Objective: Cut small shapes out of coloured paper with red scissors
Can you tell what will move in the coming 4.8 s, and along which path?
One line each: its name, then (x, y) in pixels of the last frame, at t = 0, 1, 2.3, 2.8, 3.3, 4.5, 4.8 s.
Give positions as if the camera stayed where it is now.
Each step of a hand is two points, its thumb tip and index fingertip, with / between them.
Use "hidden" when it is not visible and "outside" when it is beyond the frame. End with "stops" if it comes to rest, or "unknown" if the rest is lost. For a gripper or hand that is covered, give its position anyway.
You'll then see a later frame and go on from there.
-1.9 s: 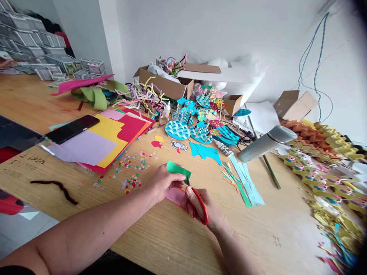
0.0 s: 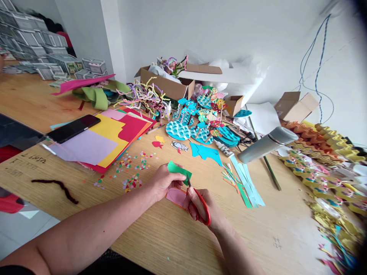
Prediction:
small green paper piece: (179, 170) (180, 170) (184, 184) (185, 189) (185, 193) stops
left hand: (186, 177)/(183, 168) (187, 174)/(183, 168) (192, 177)/(188, 175) (191, 179)/(187, 178) (193, 181)/(187, 183) stops
right hand: (187, 186)/(184, 211) (187, 186)/(184, 211) (195, 184)/(188, 209) (194, 187)/(190, 214) (193, 189)/(191, 215) (192, 187)/(193, 216) (193, 186)/(195, 216)

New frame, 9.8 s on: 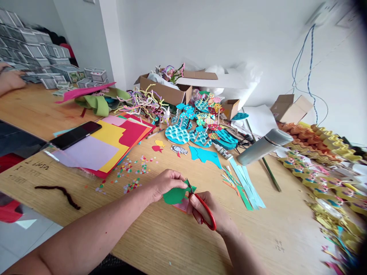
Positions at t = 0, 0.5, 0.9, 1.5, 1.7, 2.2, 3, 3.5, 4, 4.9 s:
red scissors: (201, 204) (201, 204) (201, 204) (201, 204) (201, 204) (202, 204) (206, 199) (200, 201) stops
small green paper piece: (177, 196) (176, 196) (176, 196) (175, 195) (175, 195) (177, 192) (184, 174) (180, 174) stops
left hand: (190, 187)/(186, 186) (188, 188)/(186, 187) (189, 188)/(186, 186) (189, 187)/(187, 188) (189, 188)/(187, 189) (190, 189)/(187, 187) (184, 180)/(182, 179) (189, 181)/(185, 180) stops
right hand: (189, 195)/(190, 218) (189, 195)/(189, 217) (189, 194)/(190, 217) (189, 195)/(190, 218) (189, 196)/(191, 218) (190, 194)/(191, 218) (195, 185)/(191, 206) (189, 189)/(186, 209) (189, 189)/(187, 210) (189, 190)/(189, 212)

